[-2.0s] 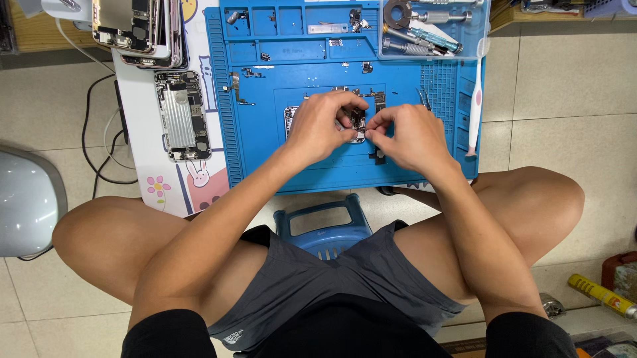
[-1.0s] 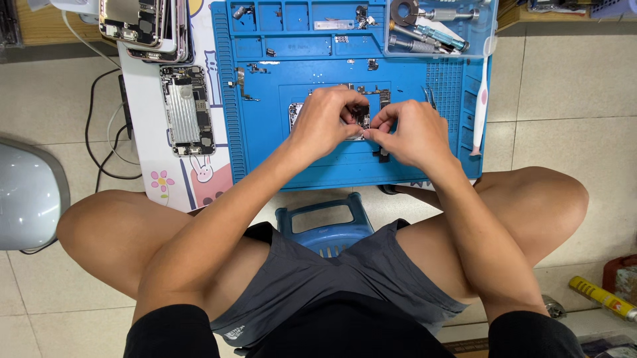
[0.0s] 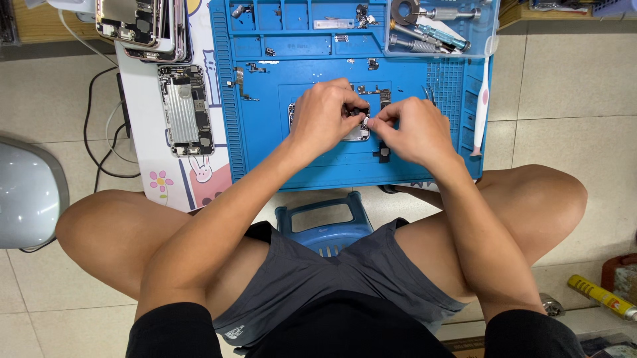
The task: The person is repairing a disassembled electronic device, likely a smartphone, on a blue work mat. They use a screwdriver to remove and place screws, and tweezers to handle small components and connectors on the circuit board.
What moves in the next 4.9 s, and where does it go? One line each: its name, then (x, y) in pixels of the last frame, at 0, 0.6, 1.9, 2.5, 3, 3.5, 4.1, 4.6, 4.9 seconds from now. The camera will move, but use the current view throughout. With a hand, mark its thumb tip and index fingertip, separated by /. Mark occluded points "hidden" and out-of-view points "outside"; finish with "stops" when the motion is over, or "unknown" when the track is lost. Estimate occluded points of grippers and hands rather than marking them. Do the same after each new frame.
left hand: (357, 115)/(364, 109) (357, 115)/(364, 107) (358, 112)/(362, 105) (357, 110)/(360, 103) (355, 109)/(361, 103) (351, 108)/(355, 103) (345, 107)/(351, 101) stops
right hand: (379, 123)/(378, 131) (379, 122)/(377, 129) (379, 119)/(378, 129) (380, 109)/(382, 132) (373, 104)/(385, 130) (374, 105)/(383, 129) (374, 105)/(381, 117) (367, 105)/(375, 114) (369, 105)/(374, 111)

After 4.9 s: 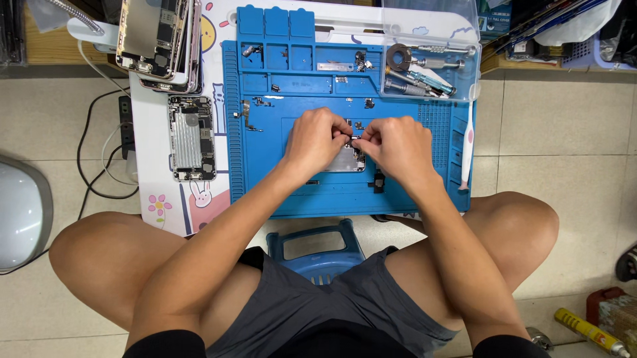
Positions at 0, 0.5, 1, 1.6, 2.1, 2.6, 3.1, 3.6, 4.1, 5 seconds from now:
left hand: (343, 140)/(349, 135) (342, 140)/(349, 135) (343, 141)/(350, 136) (343, 140)/(348, 129) (351, 174)/(356, 159) (349, 176)/(358, 156) (348, 168)/(355, 157) stops
right hand: (365, 140)/(370, 146) (366, 143)/(366, 149) (369, 146)/(367, 151) (367, 158)/(368, 150) (370, 154)/(369, 151) (378, 151)/(375, 149) (370, 160)/(372, 168) (368, 161)/(373, 170) (374, 156)/(377, 171) (371, 153)/(377, 167)

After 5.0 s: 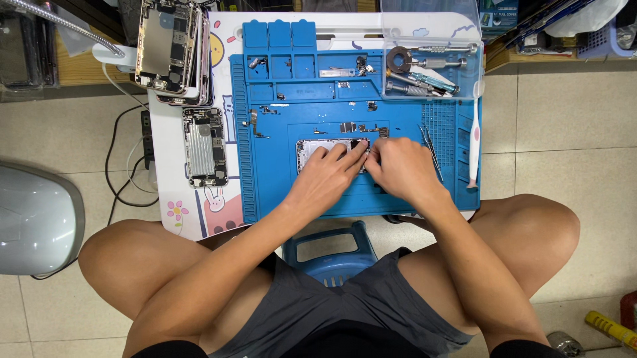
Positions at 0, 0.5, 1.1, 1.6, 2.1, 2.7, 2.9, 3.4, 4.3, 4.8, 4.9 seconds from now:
curved metal tweezers: (432, 152) (432, 152) (435, 156) (437, 151) (429, 145) (410, 148) (419, 143) (503, 134) (466, 175) (458, 178) (459, 176)
right hand: (375, 154)/(382, 168) (376, 155)/(381, 168) (434, 150)/(446, 153) (427, 150)/(434, 148) (425, 140)/(425, 128) (424, 117)/(405, 102) (410, 114)/(408, 93) (456, 118)/(449, 116) (432, 148)/(433, 150) (423, 154)/(422, 157) (422, 154)/(423, 155)

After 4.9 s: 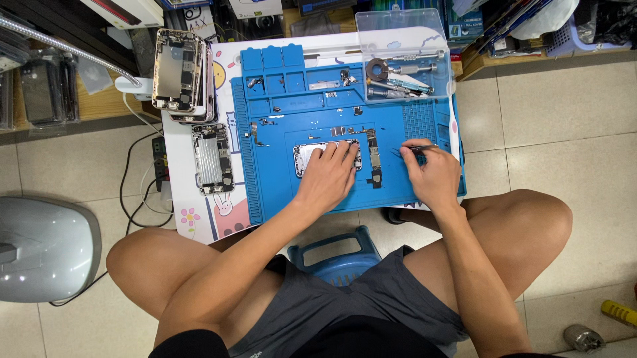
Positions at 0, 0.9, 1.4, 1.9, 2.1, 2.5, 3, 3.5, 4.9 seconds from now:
curved metal tweezers: (419, 148) (415, 149) (405, 153) (372, 150) (370, 149) (364, 149) (379, 143) (399, 144) (383, 154)
left hand: (354, 169)/(355, 147) (354, 178)/(355, 156) (351, 180)/(356, 157) stops
right hand: (404, 148)/(405, 149) (405, 149)/(403, 148) (386, 151)/(386, 151) (363, 151)/(365, 150) (362, 151)/(365, 150) (358, 152)/(361, 150) (366, 146)/(368, 144) (419, 156)/(398, 133) (380, 151)/(367, 156)

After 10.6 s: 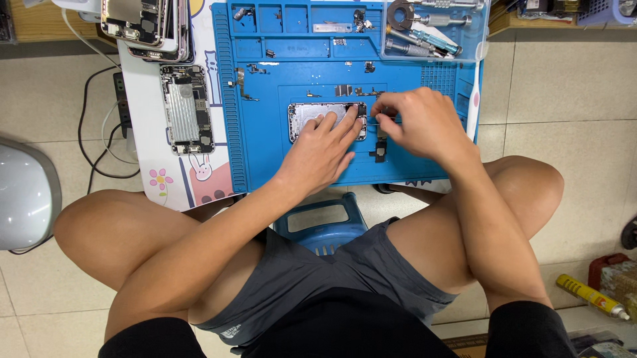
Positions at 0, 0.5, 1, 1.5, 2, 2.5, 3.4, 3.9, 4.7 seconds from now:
curved metal tweezers: (384, 120) (434, 113) (431, 124) (437, 127) stops
blue plastic stool: (320, 233) (320, 233) (320, 233) (320, 233) (315, 234) (324, 247) (327, 257) stops
left hand: (353, 154)/(359, 122) (356, 153)/(359, 120) (361, 151)/(361, 118) (355, 143)/(362, 117) (323, 100)/(327, 102) (315, 106)/(315, 108) (324, 149)/(325, 152) (324, 156)/(326, 159) (329, 154)/(325, 159)
right hand: (382, 116)/(378, 116) (424, 112)/(422, 100) (425, 123)/(428, 118) (357, 207)/(354, 208) (326, 238)/(314, 232) (333, 247)/(313, 241) (476, 99)/(473, 88) (450, 92)/(448, 80) (451, 109)/(450, 82)

